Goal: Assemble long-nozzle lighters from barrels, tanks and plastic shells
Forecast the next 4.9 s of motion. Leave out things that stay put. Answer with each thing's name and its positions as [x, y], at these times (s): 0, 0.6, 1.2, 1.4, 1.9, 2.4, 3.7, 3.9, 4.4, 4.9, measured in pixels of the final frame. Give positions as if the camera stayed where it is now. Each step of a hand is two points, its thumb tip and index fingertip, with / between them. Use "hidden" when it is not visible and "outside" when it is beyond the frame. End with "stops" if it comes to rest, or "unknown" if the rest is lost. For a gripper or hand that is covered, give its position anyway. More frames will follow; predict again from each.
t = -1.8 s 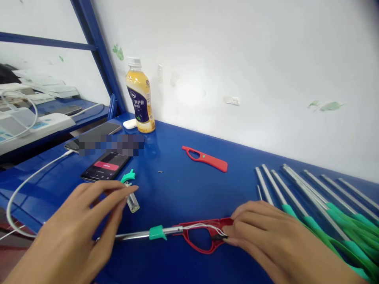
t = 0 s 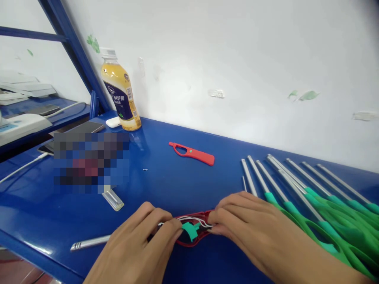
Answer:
left hand: [168, 224]/[181, 233] [174, 225]/[182, 229] [174, 221]/[184, 230] [171, 223]/[185, 233] [176, 225]/[183, 245] [170, 225]/[184, 240] [163, 224]/[184, 221] [164, 227]/[185, 222] [168, 231]/[187, 224] [165, 231]/[184, 221]
right hand: [215, 224]/[213, 232] [213, 225]/[217, 236] [219, 220]/[217, 238] [224, 221]/[218, 238] [214, 223]/[212, 242] [213, 225]/[213, 241] [212, 228]/[213, 239] [211, 228]/[213, 238] [211, 231]/[214, 242] [210, 227]/[211, 242]

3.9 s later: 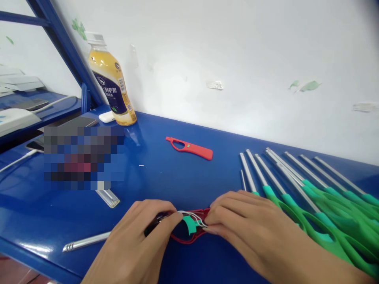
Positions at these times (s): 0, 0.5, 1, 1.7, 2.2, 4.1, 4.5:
red lower shell half: [202, 222] [202, 223] [202, 223] [203, 225] [206, 229] [211, 226] [211, 226]
red shell cover with sticker: [191, 148] [191, 148] [191, 148] [191, 148] [191, 148] [205, 174] [207, 173]
metal barrel with green collar and wires: [127, 231] [126, 233] [126, 233] [134, 228] [137, 228] [141, 226] [141, 226]
clear fuel tank: [108, 196] [108, 196] [108, 196] [108, 196] [108, 196] [162, 191] [202, 205]
left hand: [161, 223]/[182, 218] [166, 226]/[184, 219] [162, 227]/[182, 216] [136, 235]/[158, 230] [155, 224]/[164, 228] [148, 189]/[157, 189] [178, 205]/[197, 187]
right hand: [209, 222]/[211, 233] [209, 225]/[212, 236] [208, 222]/[209, 236] [207, 226]/[208, 232] [212, 231]/[216, 238] [215, 190]/[201, 174] [213, 211]/[201, 206]

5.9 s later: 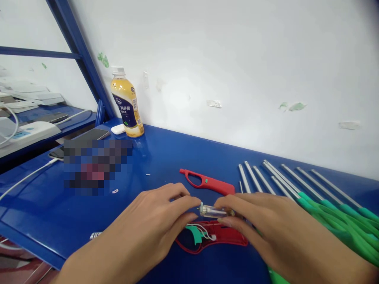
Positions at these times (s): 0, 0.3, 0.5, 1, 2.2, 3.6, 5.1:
metal barrel with green collar and wires: [96, 236] [96, 236] [96, 236] [96, 236] [96, 236] [96, 236] [123, 230]
clear fuel tank: [214, 211] [217, 210] [217, 212] [217, 214] [221, 208] [216, 220] [216, 242]
small metal valve lever: [115, 191] [116, 191] [117, 191] hidden [201, 206] [203, 221] [206, 246]
right hand: [235, 215]/[221, 213] [238, 216]/[215, 209] [237, 217]/[216, 211] [235, 215]/[222, 216] [235, 213]/[230, 218] [253, 228]/[214, 204] [226, 224]/[219, 240]

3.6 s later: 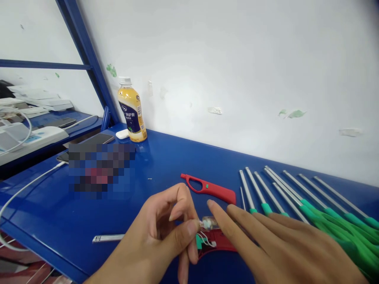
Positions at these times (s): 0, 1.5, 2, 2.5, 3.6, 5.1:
red lower shell half: [214, 241] [204, 241] [203, 239] [205, 241] [212, 250] [230, 275]
metal barrel with green collar and wires: [115, 237] [124, 234] [127, 229] [130, 227] [136, 226] [161, 218]
clear fuel tank: [213, 224] [214, 248] [217, 249] [220, 260] [220, 247] [234, 216]
small metal valve lever: [200, 224] [203, 251] [206, 253] [209, 265] [210, 251] [224, 207]
left hand: [210, 219]/[179, 227] [177, 225]/[183, 244] [167, 229]/[181, 244] [165, 235]/[182, 249] [176, 230]/[184, 250] [183, 236]/[197, 245]
right hand: [249, 233]/[212, 209] [224, 230]/[217, 246] [228, 227]/[219, 246] [223, 228]/[220, 251] [236, 231]/[218, 243] [221, 211]/[224, 230]

